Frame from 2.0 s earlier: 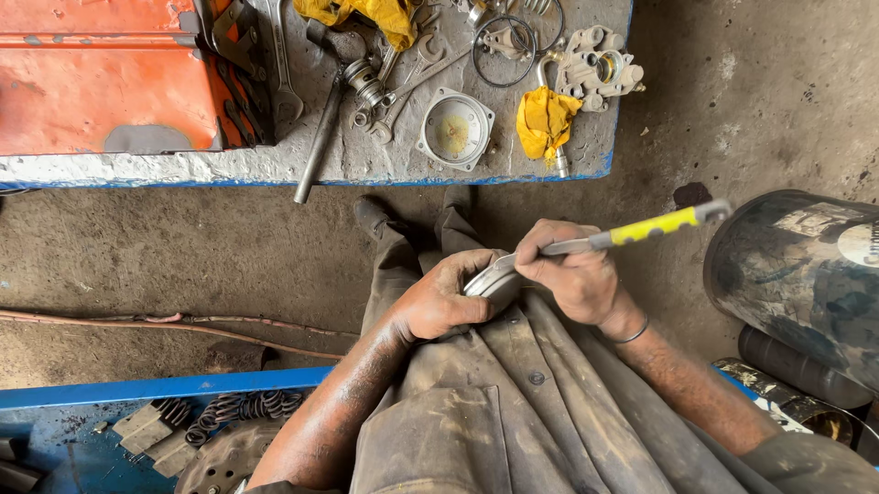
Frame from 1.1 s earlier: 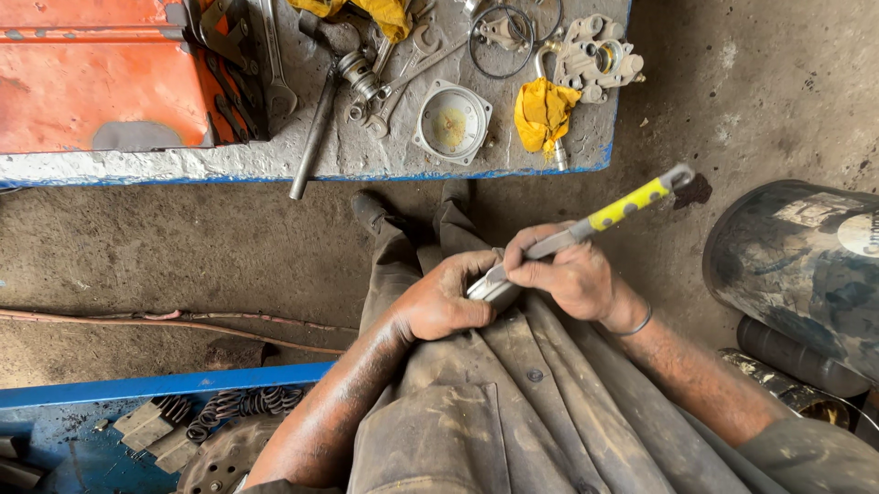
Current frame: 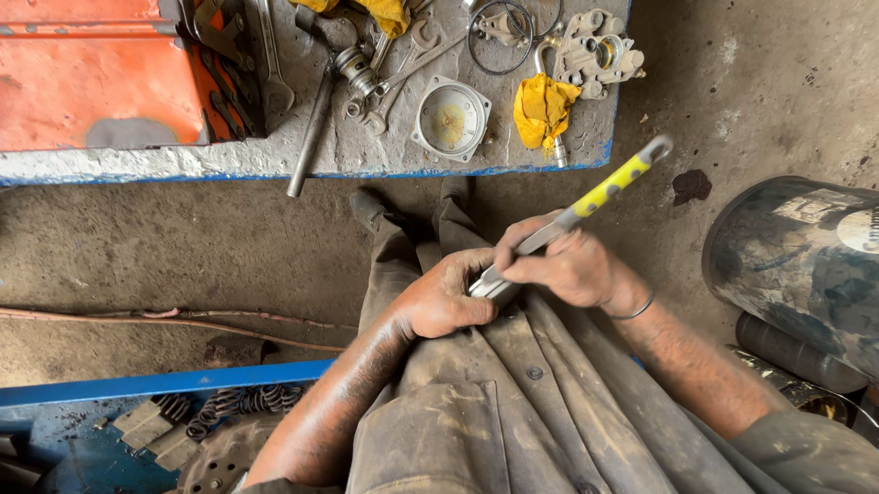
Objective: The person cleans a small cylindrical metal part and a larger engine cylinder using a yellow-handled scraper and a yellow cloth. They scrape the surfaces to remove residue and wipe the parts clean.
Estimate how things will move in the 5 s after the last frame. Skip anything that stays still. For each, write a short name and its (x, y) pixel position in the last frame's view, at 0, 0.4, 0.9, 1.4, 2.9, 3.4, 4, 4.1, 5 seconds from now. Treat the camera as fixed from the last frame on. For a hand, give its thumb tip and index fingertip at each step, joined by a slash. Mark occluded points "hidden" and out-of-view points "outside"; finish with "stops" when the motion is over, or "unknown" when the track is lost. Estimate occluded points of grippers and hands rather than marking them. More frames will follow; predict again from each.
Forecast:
yellow-handled scraper knife: (573, 213) (569, 212) (615, 200) (594, 196) (567, 241) (569, 224) (565, 208) (577, 204) (571, 225)
round grooved metal piston: (493, 285) (497, 291) (501, 269) (501, 280) (489, 285) (490, 281) (495, 273) (498, 273) (498, 282)
left hand: (491, 313)/(517, 273) (490, 318)/(513, 275) (496, 298)/(508, 262) (505, 305)/(501, 271) (502, 296)/(509, 261) (500, 297)/(503, 269) (498, 298)/(501, 268) (498, 299)/(502, 265) (499, 303)/(505, 245)
right hand: (512, 270)/(506, 269) (502, 273)/(498, 273) (558, 233)/(554, 226) (532, 241)/(527, 237) (503, 279)/(500, 277) (508, 273)/(505, 272) (508, 260)/(503, 259) (520, 251)/(513, 249) (508, 272)/(506, 271)

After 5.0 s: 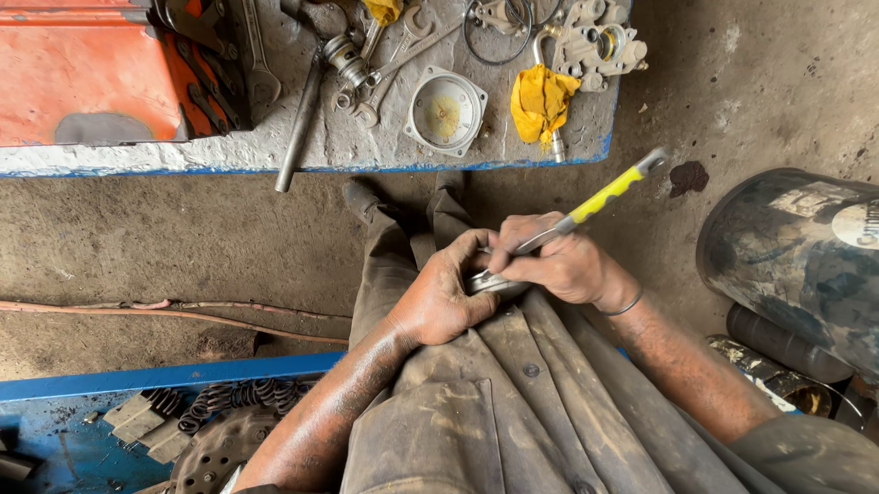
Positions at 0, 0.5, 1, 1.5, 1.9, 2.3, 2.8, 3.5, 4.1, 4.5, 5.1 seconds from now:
yellow-handled scraper knife: (570, 220) (578, 214) (606, 205) (617, 203) (601, 226) (585, 245) (575, 254) (598, 206) (590, 241) (587, 245) (632, 118)
round grooved metal piston: (494, 279) (497, 279) (498, 277) (494, 260) (491, 260) (480, 265) (478, 264) (484, 253) (478, 240) (476, 240) (460, 239)
left hand: (496, 300)/(502, 240) (497, 303)/(500, 228) (491, 303)/(501, 225) (484, 287)/(497, 214) (485, 285)/(498, 214) (488, 281)/(494, 214) (495, 284)/(496, 214) (484, 275)/(482, 208) (482, 263)/(474, 202) (482, 263)/(473, 203) (466, 256)/(454, 209)
right hand: (504, 269)/(503, 268) (511, 273)/(506, 267) (540, 261)/(537, 260) (542, 250)/(541, 250) (521, 258)/(520, 258) (505, 269)/(503, 264) (494, 273)/(491, 272) (532, 233)/(529, 223) (498, 254)/(496, 250) (497, 247)/(498, 244) (582, 128)/(575, 123)

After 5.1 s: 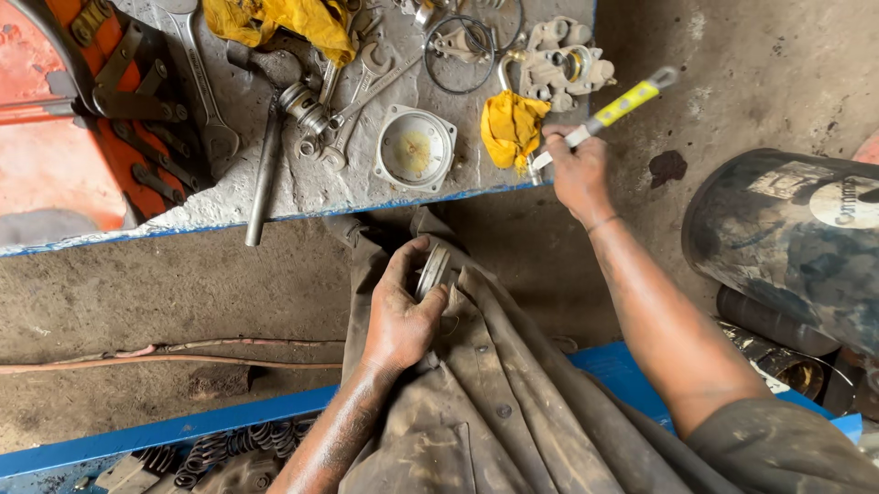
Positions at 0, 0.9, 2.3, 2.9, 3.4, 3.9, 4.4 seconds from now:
yellow-handled scraper knife: (599, 121) (443, 215) (408, 252) (499, 204) (487, 293) (610, 256) (480, 288)
round grooved metal piston: (433, 272) (426, 252) hidden hidden hidden hidden hidden
small yellow cloth: (512, 129) (438, 251) (393, 310) (426, 279) (412, 354) (380, 378) (411, 365)
left hand: (440, 290)/(425, 241) (444, 277)/(403, 203) (410, 366)/(414, 308) (409, 287)/(438, 261) (420, 367)/(440, 329) (348, 385)/(381, 339) (403, 405)/(409, 355)
right hand: (549, 136)/(542, 130) (461, 255)/(461, 222) (421, 309)/(405, 282) (470, 224)/(457, 224) (445, 329)/(433, 306) (559, 278)/(536, 269) (464, 328)/(444, 315)

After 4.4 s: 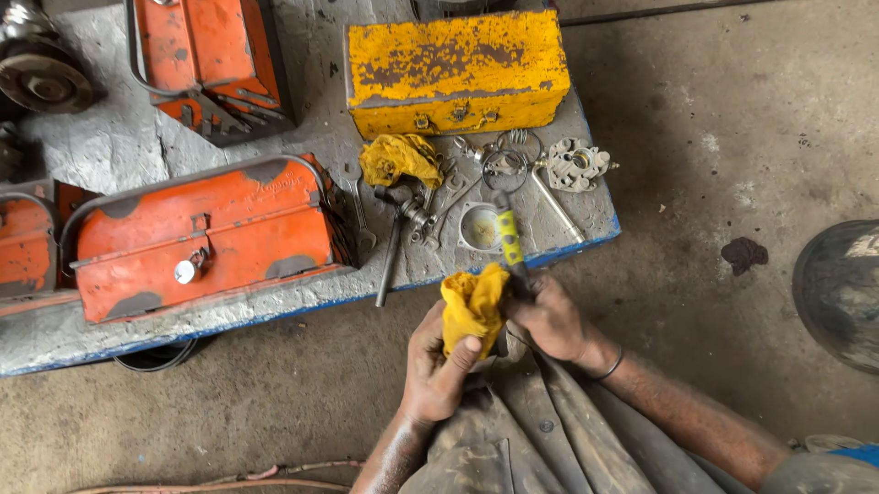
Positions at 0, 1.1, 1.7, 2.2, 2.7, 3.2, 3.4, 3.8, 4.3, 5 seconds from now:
yellow-handled scraper knife: (516, 269) (512, 292) (479, 343) (528, 281) (516, 320) (527, 276) (528, 275) (538, 290) (541, 368) (612, 241)
round grooved metal piston: hidden (456, 331) (452, 334) (460, 321) (465, 338) (468, 321) (471, 321) (467, 333) (483, 337) (495, 342)
small yellow cloth: (472, 309) (487, 310) (478, 295) (495, 326) (491, 307) (498, 319) (502, 324) (502, 315) (515, 338) (519, 352)
left hand: (470, 337)/(474, 321) (467, 349)/(448, 305) (466, 349)/(467, 310) (465, 349)/(447, 327) (475, 354)/(478, 332) (485, 350)/(475, 341) (486, 351)/(474, 343) (483, 354)/(462, 351) (501, 360)/(486, 347) (508, 369)/(493, 354)
right hand: (510, 299)/(496, 297) (485, 305)/(480, 295) (474, 344)/(472, 324) (508, 306)/(486, 286) (496, 342)/(496, 319) (513, 295)/(481, 282) (515, 289)/(478, 281) (512, 317)/(501, 305) (522, 392)/(517, 372) (588, 263)/(551, 266)

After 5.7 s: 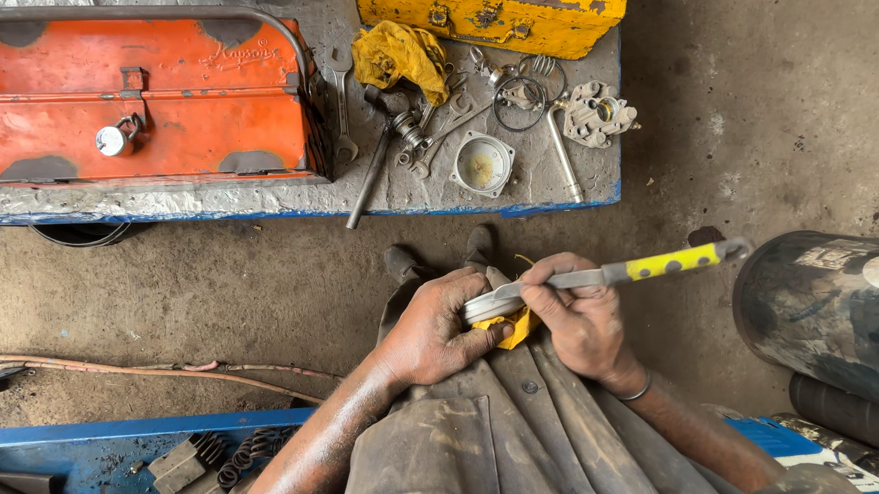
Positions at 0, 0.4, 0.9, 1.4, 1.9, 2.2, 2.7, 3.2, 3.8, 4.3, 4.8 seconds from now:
yellow-handled scraper knife: (615, 273) (620, 274) (612, 272) (609, 269) (609, 269) (604, 269) (604, 279) (610, 292) (608, 295) (607, 311) (602, 314)
left hand: (507, 334)/(500, 305) (506, 331)/(495, 307) (507, 332)/(499, 307) (504, 334)/(487, 316) (504, 338)/(485, 321) (504, 338)/(491, 318) (504, 336)/(487, 318) (503, 335)/(494, 317) (502, 331)/(492, 315) stops
right hand: (531, 287)/(532, 279) (531, 290)/(533, 281) (533, 289)/(531, 280) (531, 288)/(530, 280) (531, 291)/(530, 288) (523, 295)/(525, 291) (520, 299)/(524, 292) (522, 296)/(526, 298) (516, 295)/(524, 292) (512, 295)/(519, 292) (507, 300)/(514, 294)

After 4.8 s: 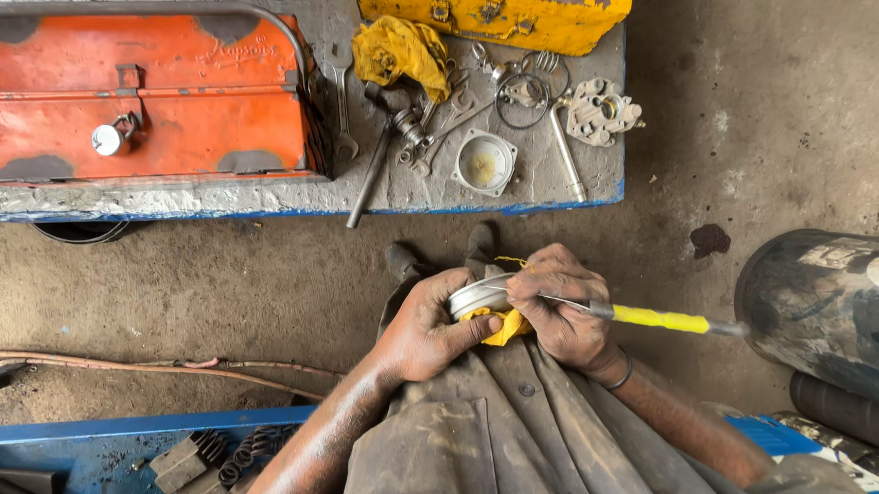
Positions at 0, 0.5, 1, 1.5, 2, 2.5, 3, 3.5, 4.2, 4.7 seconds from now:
yellow-handled scraper knife: (604, 310) (602, 307) (598, 310) (597, 303) (610, 298) (607, 261) (598, 262) (599, 272) (609, 254) (591, 284)
right hand: (507, 294)/(514, 288) (505, 295)/(513, 289) (503, 296)/(510, 289) (504, 291)/(507, 283) (514, 280)/(517, 279) (519, 285)/(516, 284) (516, 290)/(512, 287) (518, 289)/(514, 286) (524, 285)/(519, 277) (510, 296)/(509, 295)

